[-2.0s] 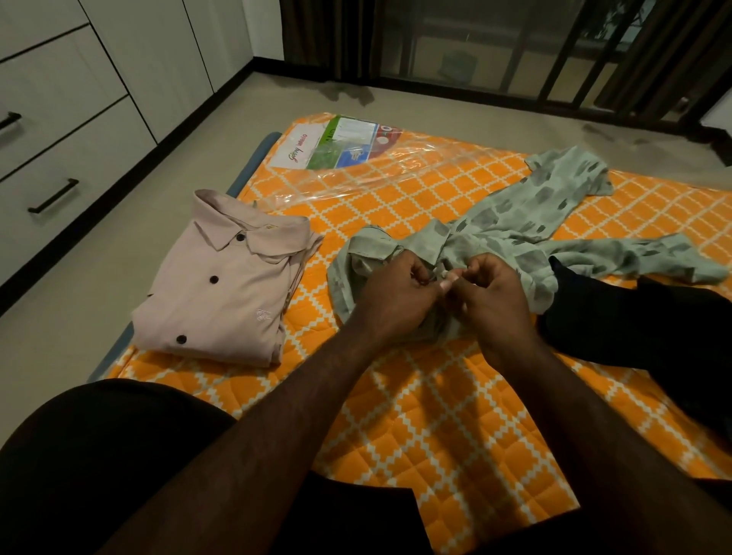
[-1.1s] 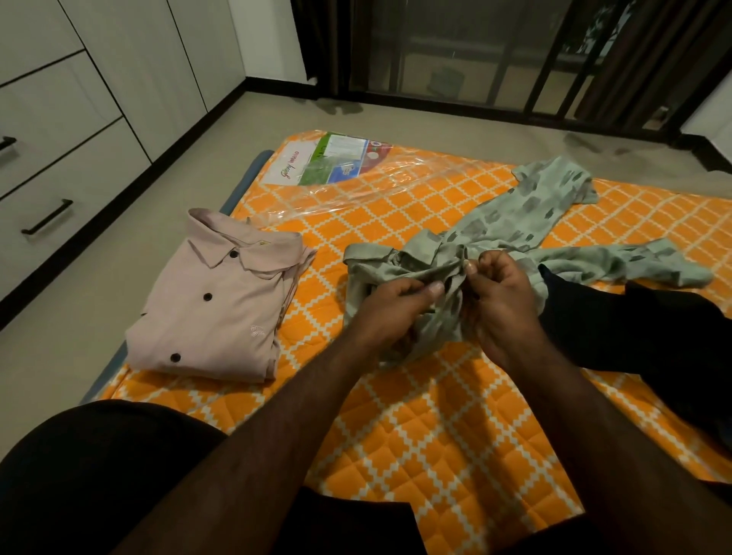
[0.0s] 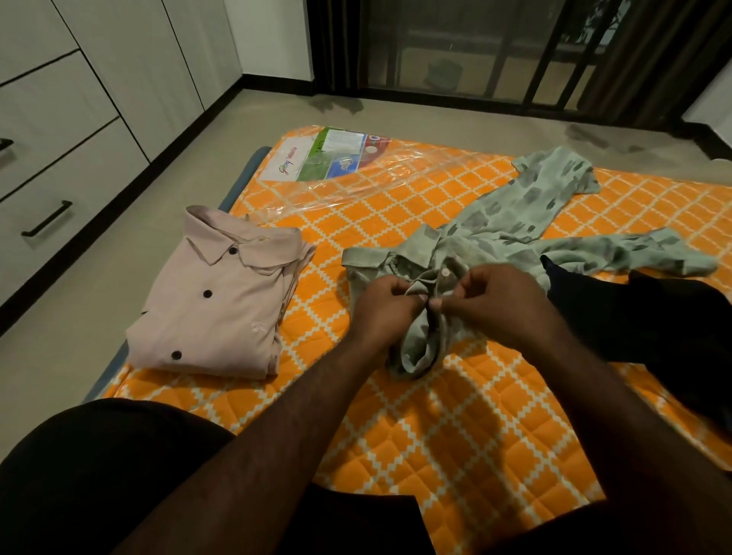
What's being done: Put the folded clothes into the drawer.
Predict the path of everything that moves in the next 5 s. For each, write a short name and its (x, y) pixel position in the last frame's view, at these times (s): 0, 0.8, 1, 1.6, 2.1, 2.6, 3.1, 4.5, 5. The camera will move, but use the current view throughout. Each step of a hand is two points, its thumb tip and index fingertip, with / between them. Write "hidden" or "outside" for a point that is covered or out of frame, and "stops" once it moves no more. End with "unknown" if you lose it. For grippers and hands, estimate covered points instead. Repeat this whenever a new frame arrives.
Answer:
green patterned shirt: (471, 252) (483, 250) (486, 250) (482, 253) (482, 252) (483, 243) (485, 243) (486, 241) (484, 248)
left hand: (425, 297)/(420, 298) (418, 269)/(440, 263) (435, 278)/(444, 262) (432, 300)/(441, 290) (427, 297)/(432, 283) (414, 291)/(424, 282) (420, 283)/(425, 274) (421, 293)/(441, 270) (421, 285)/(417, 283)
right hand: (429, 300)/(456, 309) (441, 291)/(437, 258) (435, 289)/(443, 253) (427, 298)/(431, 267) (436, 296)/(437, 270) (433, 285)/(442, 271) (437, 280)/(451, 270) (435, 287)/(450, 277) (430, 287)/(431, 273)

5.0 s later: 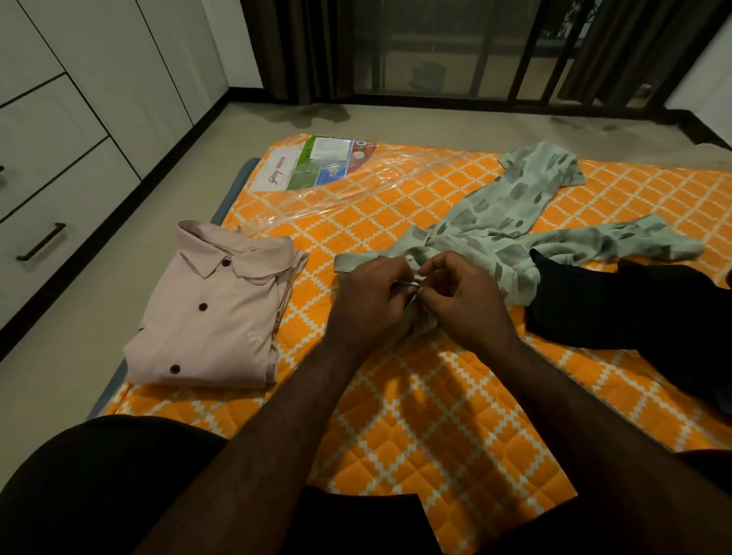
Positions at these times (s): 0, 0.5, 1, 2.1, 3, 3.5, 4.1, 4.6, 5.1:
left hand: (412, 285)/(408, 284) (410, 281)/(410, 274) (406, 276)/(411, 266) (399, 268)/(405, 265) (406, 273)/(399, 266) (408, 294)/(415, 238) (404, 284)/(385, 307) (394, 263)/(389, 270) (379, 277)/(394, 261)
right hand: (422, 287)/(422, 273) (422, 285)/(420, 265) (427, 273)/(417, 279) (397, 295)/(394, 305) (423, 273)/(414, 273) (427, 287)/(423, 264) (408, 324)/(410, 258) (401, 299)/(413, 309) (416, 312)/(427, 327)

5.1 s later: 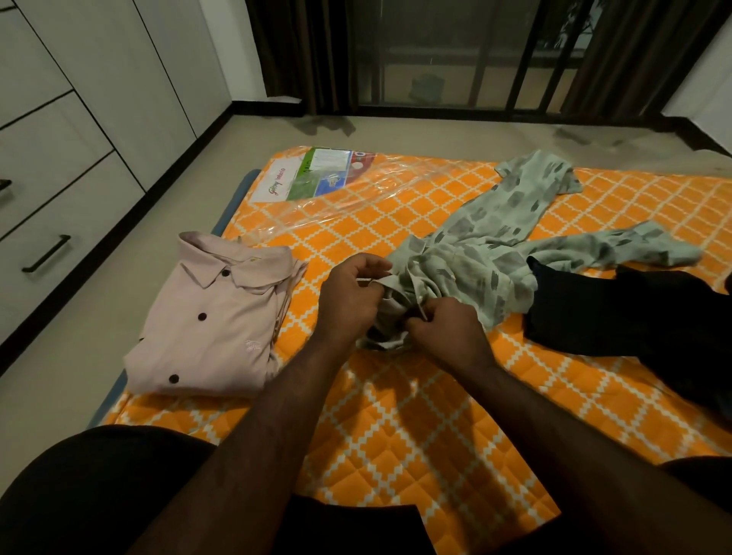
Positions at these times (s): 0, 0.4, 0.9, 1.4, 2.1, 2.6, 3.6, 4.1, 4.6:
green patterned shirt: (462, 267) (457, 260) (451, 260) (456, 271) (454, 277) (456, 288) (461, 251) stops
left hand: (375, 287)/(390, 270) (342, 279)/(343, 266) (335, 255)/(337, 255) (358, 253)/(369, 254) (383, 259)/(392, 251) (423, 310)/(427, 283) (419, 294)/(415, 287) (416, 293)/(419, 289) (415, 300)/(412, 291)
right hand: (412, 321)/(424, 336) (435, 298)/(411, 284) (421, 289)/(417, 302) (389, 315)/(400, 338) (455, 241)/(448, 239) (444, 271)/(437, 258) (429, 299)/(433, 279) (431, 296)/(444, 288) (424, 303)/(429, 287)

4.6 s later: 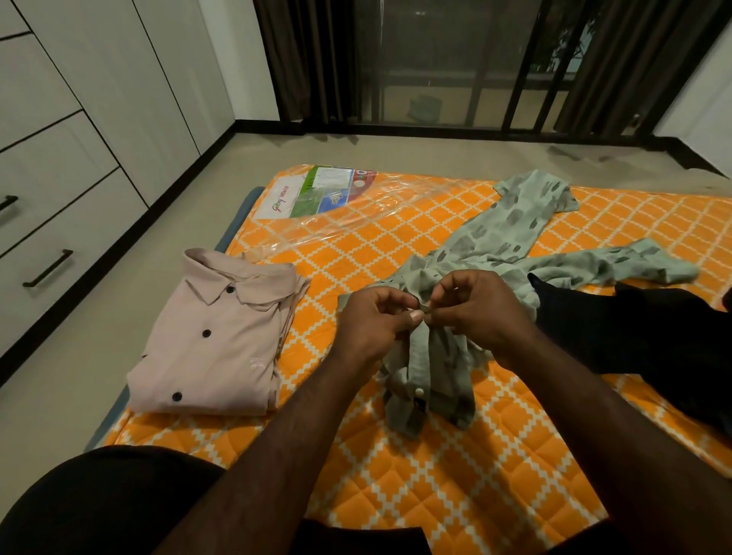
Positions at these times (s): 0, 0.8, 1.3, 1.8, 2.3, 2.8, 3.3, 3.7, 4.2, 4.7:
green patterned shirt: (460, 267) (460, 267) (460, 262) (460, 265) (462, 267) (470, 266) (446, 293) (443, 296) (453, 278) (441, 288)
left hand: (419, 317)/(416, 308) (422, 319)/(419, 311) (416, 301)/(407, 304) (414, 309)/(408, 305) (411, 298)/(418, 290) (420, 293)/(416, 290) (429, 299)/(411, 316) (432, 321)/(433, 316) (403, 312)/(399, 300) (412, 313)/(427, 298)
right hand: (428, 320)/(433, 304) (426, 325)/(435, 310) (426, 313)/(441, 302) (422, 318)/(434, 304) (426, 296)/(419, 290) (428, 299)/(439, 294) (445, 279)/(457, 275) (449, 282)/(449, 270) (436, 328)/(435, 314) (437, 298)/(442, 277)

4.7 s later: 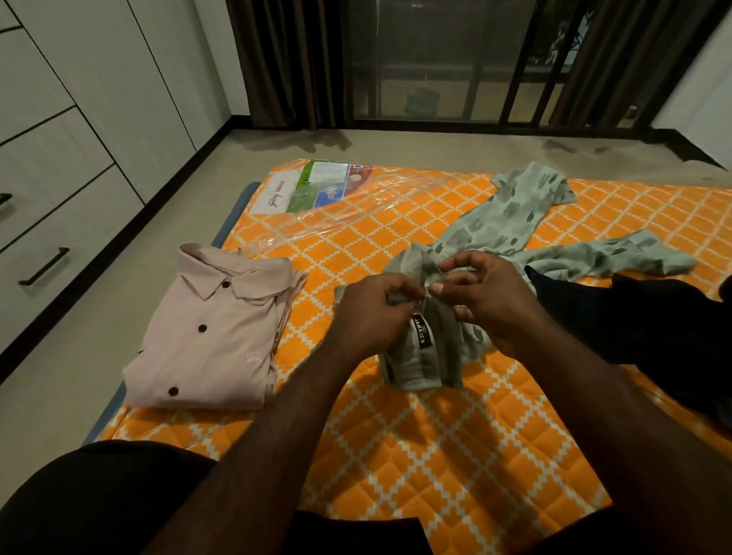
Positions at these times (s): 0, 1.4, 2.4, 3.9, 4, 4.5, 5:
green patterned shirt: (437, 280) (455, 257) (455, 256) (469, 251) (469, 250) (470, 252) (469, 257)
left hand: (408, 305)/(423, 291) (414, 295)/(411, 285) (406, 294)/(405, 286) (412, 294)/(431, 259) (414, 296)/(428, 270) (414, 300)/(417, 287) (410, 299)/(407, 301)
right hand: (432, 290)/(438, 270) (428, 303)/(428, 289) (412, 308)/(420, 287) (421, 308)/(438, 287) (419, 307)/(438, 287) (421, 296)/(428, 283) (419, 305)/(426, 291)

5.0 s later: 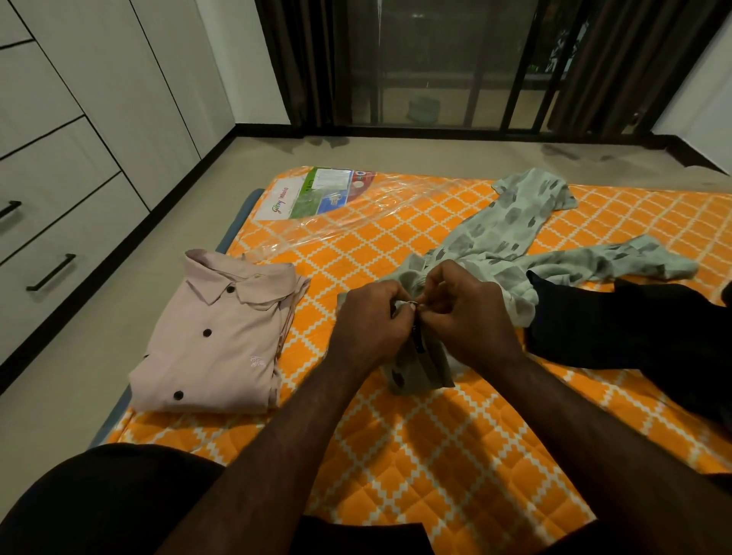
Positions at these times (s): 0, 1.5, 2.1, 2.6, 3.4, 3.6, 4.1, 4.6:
green patterned shirt: (471, 261) (454, 302) (453, 317) (458, 320) (465, 321) (466, 321) (465, 323) (446, 324)
left hand: (413, 302)/(410, 305) (374, 311)/(348, 296) (406, 298)/(407, 299) (414, 344)/(400, 345) (432, 352)/(434, 318) (421, 359)/(423, 341) (422, 363)/(425, 338) (359, 268)/(349, 275)
right hand: (422, 309)/(429, 294) (430, 370)/(424, 351) (468, 303)/(467, 275) (519, 339)/(483, 342) (509, 350)/(508, 342) (509, 360)/(506, 347) (506, 345)/(505, 344) (501, 299)/(507, 293)

